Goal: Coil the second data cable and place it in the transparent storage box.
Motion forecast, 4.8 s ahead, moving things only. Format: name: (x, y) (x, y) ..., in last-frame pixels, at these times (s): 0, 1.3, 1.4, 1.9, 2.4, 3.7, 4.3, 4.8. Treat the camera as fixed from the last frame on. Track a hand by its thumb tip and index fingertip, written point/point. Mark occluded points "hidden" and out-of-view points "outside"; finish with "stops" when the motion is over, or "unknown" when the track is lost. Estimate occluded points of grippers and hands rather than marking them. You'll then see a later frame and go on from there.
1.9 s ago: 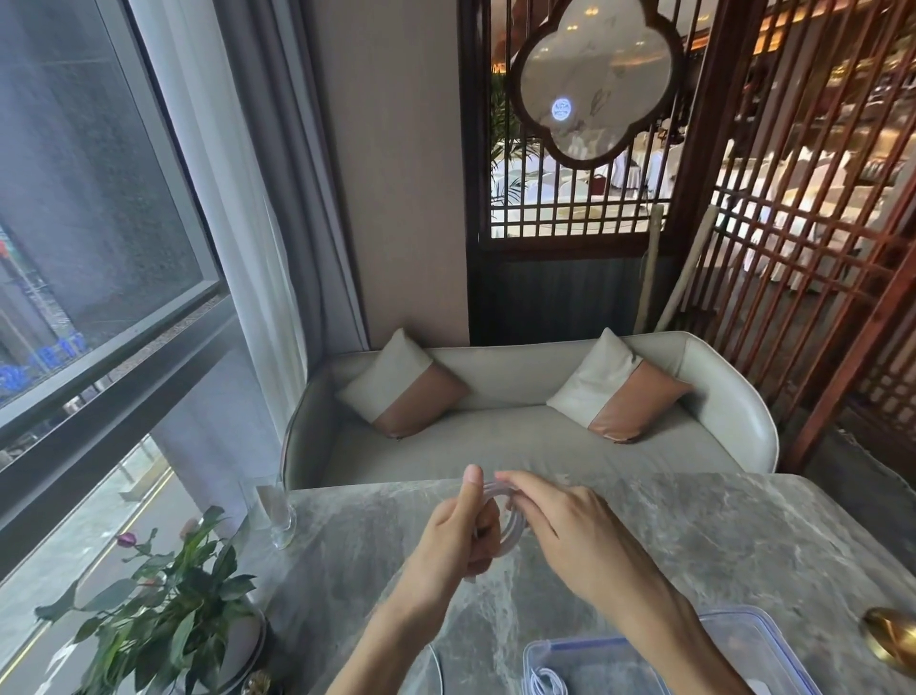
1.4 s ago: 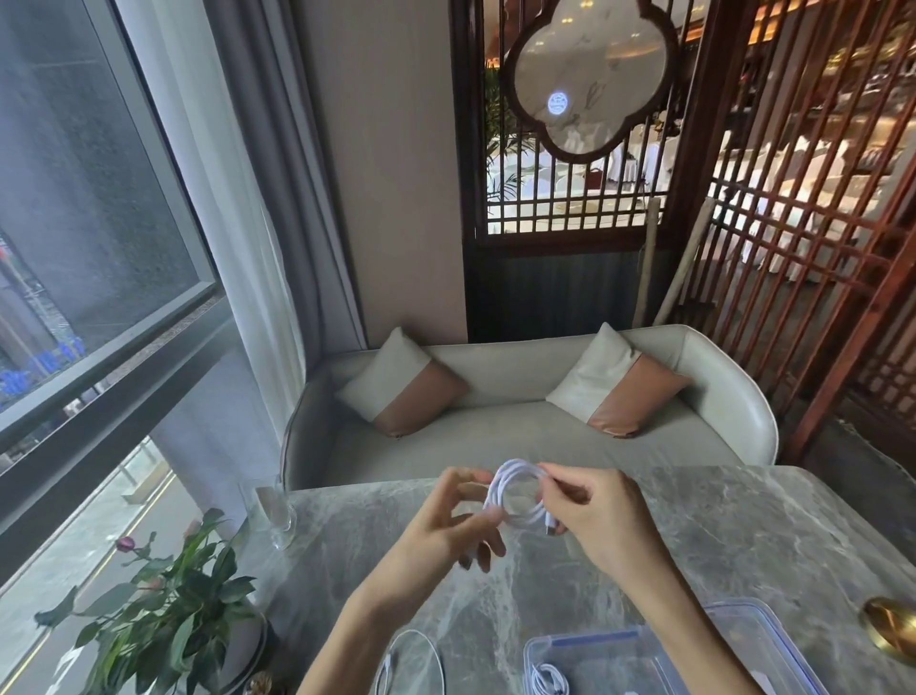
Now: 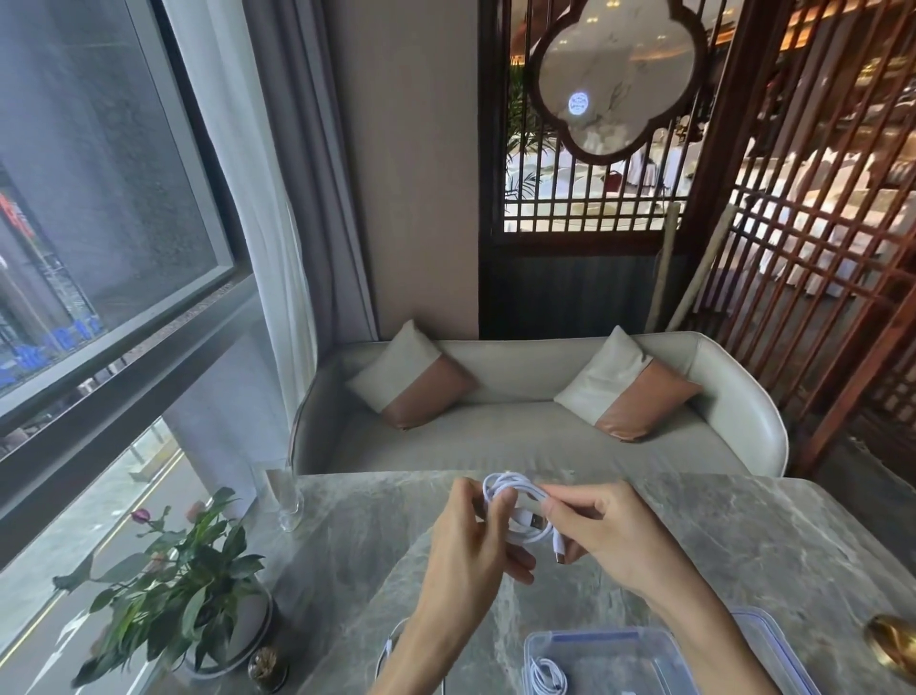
white data cable: (521, 509) (508, 500) (501, 512) (520, 529) (538, 549) (556, 571) (605, 680) (584, 670)
left hand: (509, 489)/(494, 517) (488, 482)/(503, 470) (494, 479)/(505, 477) (494, 484)/(506, 516) (529, 499)/(536, 512) (539, 521)/(556, 536) outside/(523, 671) outside/(521, 676)
right hand: (543, 498)/(515, 491) (527, 477)/(518, 468) (511, 483)/(494, 488) (533, 509)/(517, 503) (538, 536)/(518, 518) (569, 567)/(562, 546) (621, 688)/(616, 683) (601, 666)/(599, 668)

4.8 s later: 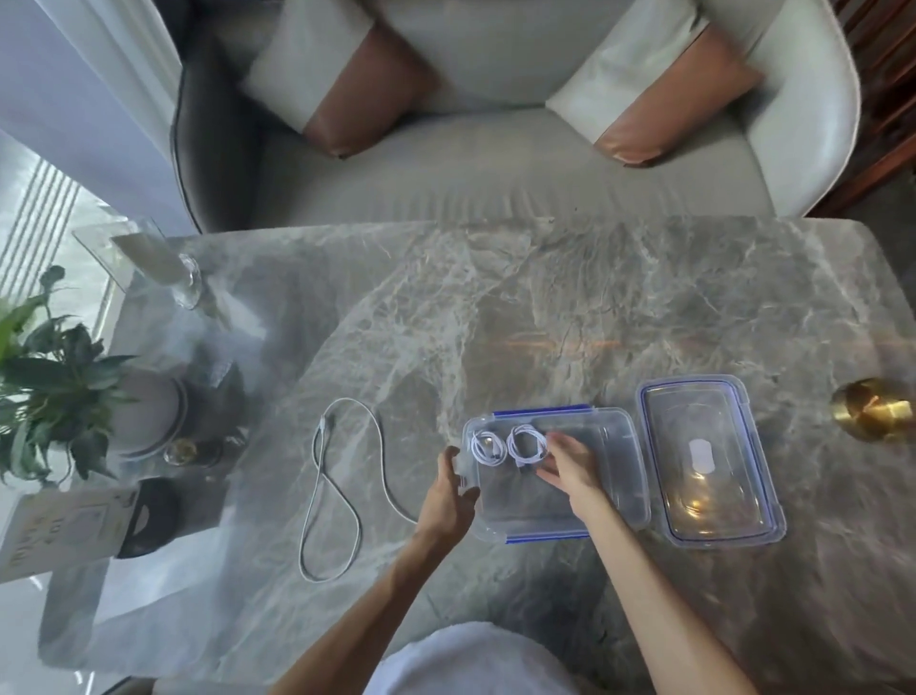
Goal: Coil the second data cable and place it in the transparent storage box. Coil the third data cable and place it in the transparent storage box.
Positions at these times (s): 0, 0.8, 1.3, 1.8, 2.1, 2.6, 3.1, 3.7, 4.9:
long white data cable: (343, 480) (307, 485) (261, 478) outside hidden hidden hidden hidden hidden
left hand: (473, 490)/(459, 454) (324, 464)/(320, 460) (294, 454)/(296, 444) (234, 415)/(241, 415) unknown
right hand: (546, 440)/(544, 438) (375, 501)/(378, 461) (334, 451)/(342, 465) (343, 378)/(265, 323) (118, 308)/outside unknown

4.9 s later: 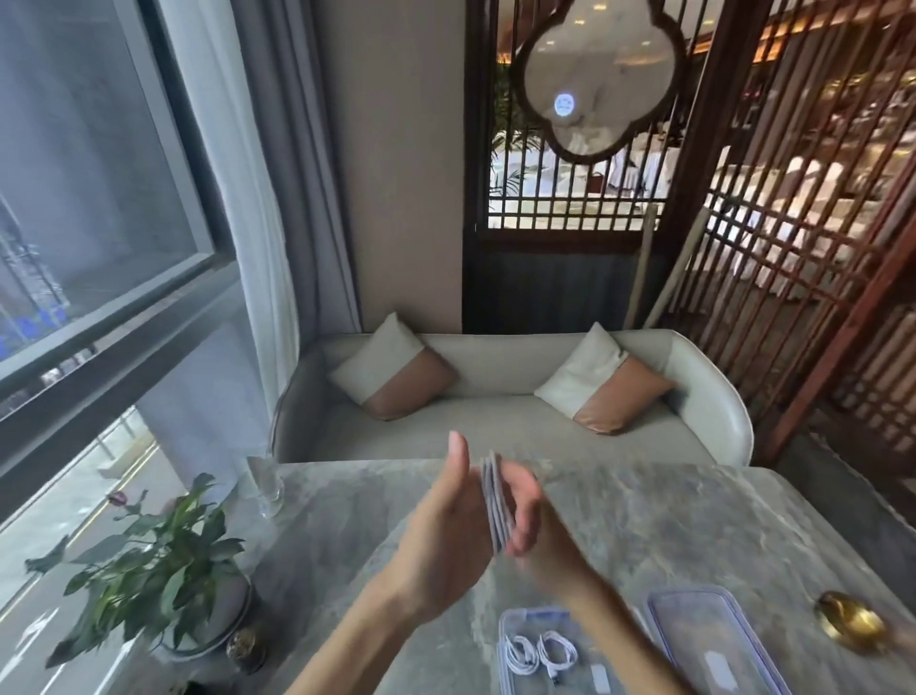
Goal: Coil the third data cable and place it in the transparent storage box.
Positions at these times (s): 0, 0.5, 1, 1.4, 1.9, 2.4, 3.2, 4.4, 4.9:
long white data cable: (495, 503) (540, 539) (663, 545) (719, 575) (701, 554) (747, 502) (744, 507) (800, 523) (785, 527)
left hand: (465, 429)/(543, 507) (537, 466)/(572, 547) (675, 479)/(671, 592) (721, 496)/(734, 611) (656, 433)/(689, 515) (734, 502)/(712, 490) (735, 495)/(731, 492) (814, 543)/(796, 516) (798, 527)/(781, 523)
right hand: (482, 482)/(469, 522) (554, 535)/(548, 539) (665, 527)/(635, 514) (716, 553)/(699, 538) (718, 564)/(712, 538) (758, 484)/(756, 477) (760, 491)/(761, 470) (794, 497)/(778, 479) (795, 507)/(761, 487)

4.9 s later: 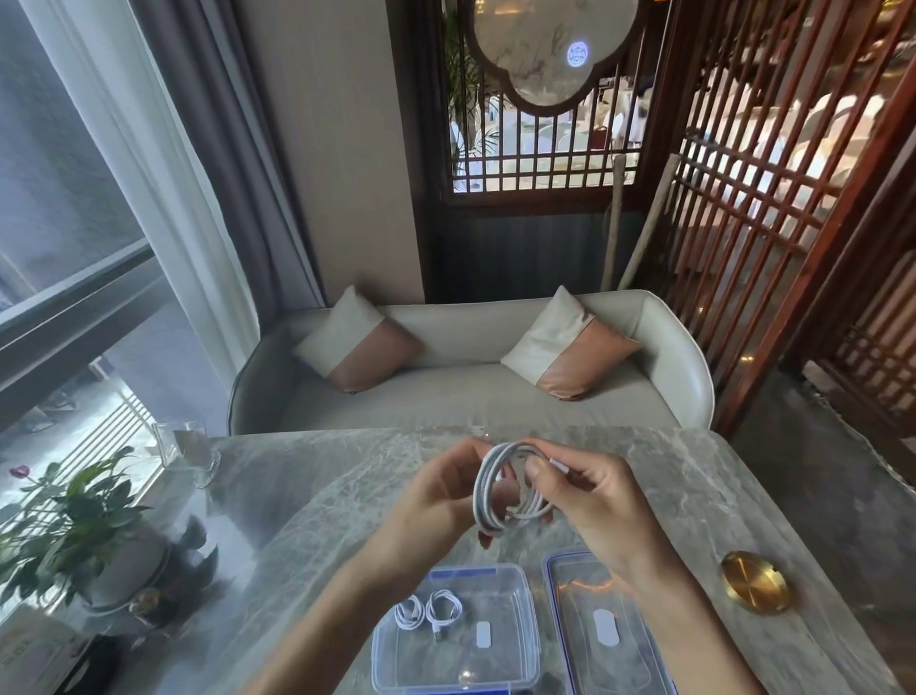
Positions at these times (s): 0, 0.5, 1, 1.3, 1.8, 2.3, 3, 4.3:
long white data cable: (512, 486) (511, 487) (507, 499) (518, 505) (521, 490) (508, 509) (512, 507) (505, 495)
left hand: (519, 486)/(515, 481) (456, 462)/(471, 466) (493, 525)/(482, 499) (458, 505)/(470, 510) (470, 486)/(483, 496) (521, 514)/(502, 497) (494, 523)/(506, 514) (475, 501)/(489, 497)
right hand: (527, 465)/(501, 445) (527, 466)/(506, 446) (516, 475)/(493, 463) (522, 470)/(491, 454) (541, 475)/(514, 433) (519, 490)/(498, 449) (517, 472)/(529, 464) (526, 450)/(533, 458)

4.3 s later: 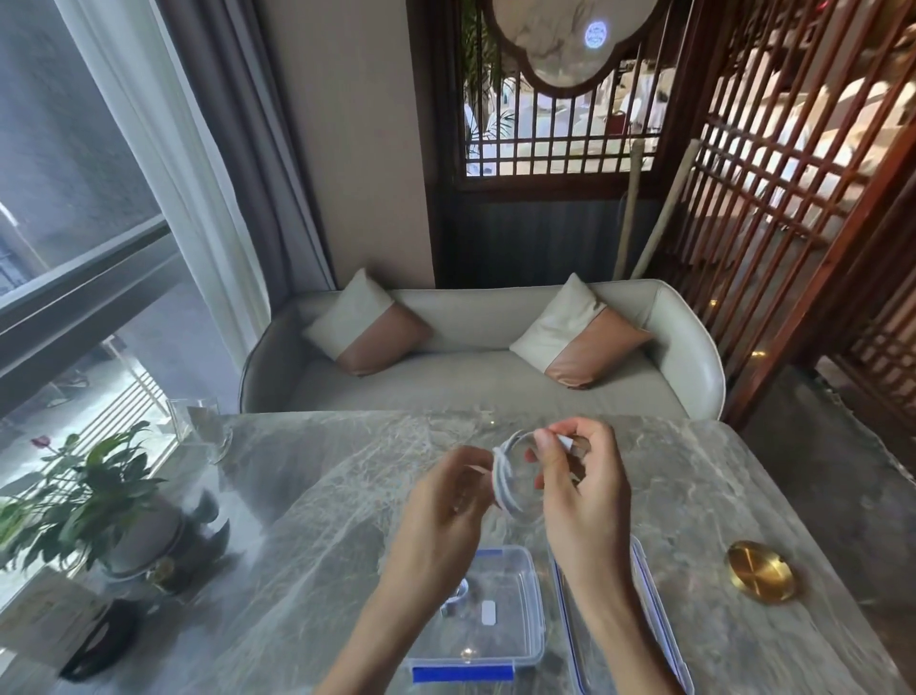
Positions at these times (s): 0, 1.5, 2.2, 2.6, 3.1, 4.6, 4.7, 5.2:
long white data cable: (521, 474) (488, 479) (483, 478) (499, 491) (491, 494) (495, 578) (489, 581) (481, 579)
left hand: (491, 479)/(504, 476) (457, 442)/(457, 409) (474, 450)/(480, 463) (482, 444)/(485, 455) (477, 462)/(474, 466) (404, 599)/(380, 570) (396, 615)/(382, 578) (382, 623)/(381, 580)
right hand: (543, 431)/(550, 438) (511, 451)/(479, 444) (489, 447)/(476, 444) (502, 483)/(491, 473) (508, 509)/(488, 471) (504, 583)/(505, 578) (496, 588)/(497, 586) (495, 579)/(497, 580)

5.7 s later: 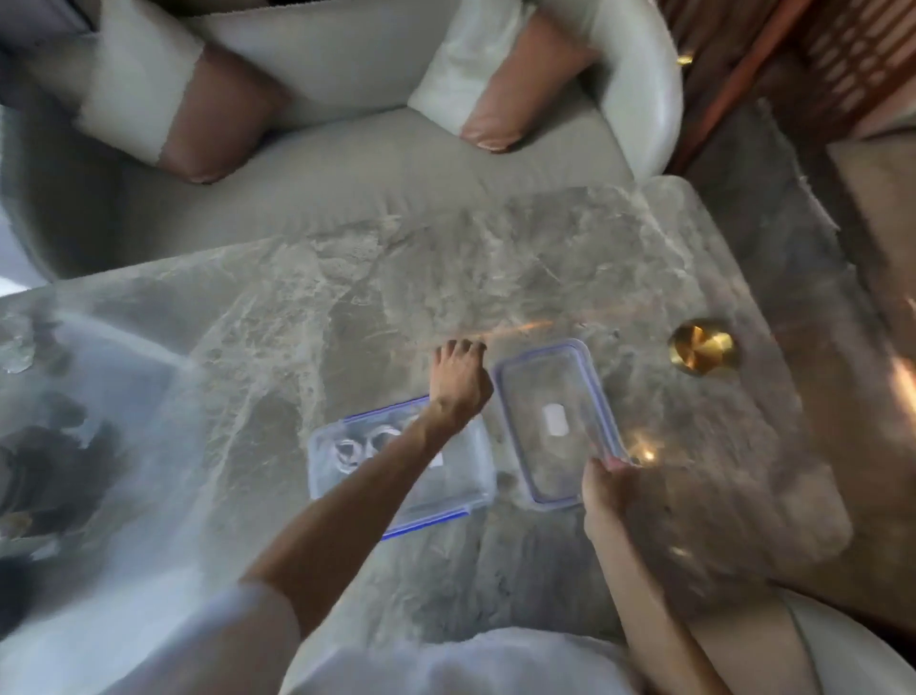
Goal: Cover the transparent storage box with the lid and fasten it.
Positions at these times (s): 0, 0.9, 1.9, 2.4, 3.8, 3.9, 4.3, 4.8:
transparent storage box with blue clips: (404, 470) (404, 470) (418, 462) (450, 456) (441, 482) (442, 485) (436, 421) (422, 382)
transparent lid with blue rim: (560, 423) (362, 410) (420, 445) (455, 441) (444, 467) (445, 470) (437, 409) (423, 369)
left hand: (472, 374)/(478, 352) (275, 447)/(267, 421) (350, 507)/(329, 453) (387, 475)/(366, 461) (421, 533)/(416, 533) (413, 543)/(411, 529) (409, 507)/(405, 451) (424, 464)/(400, 417)
right hand: (591, 462)/(597, 466) (437, 410)/(434, 399) (481, 412)/(493, 386) (474, 455)/(526, 426) (480, 439)/(487, 412) (487, 483)/(493, 469) (470, 465)/(484, 428) (446, 455)/(464, 404)

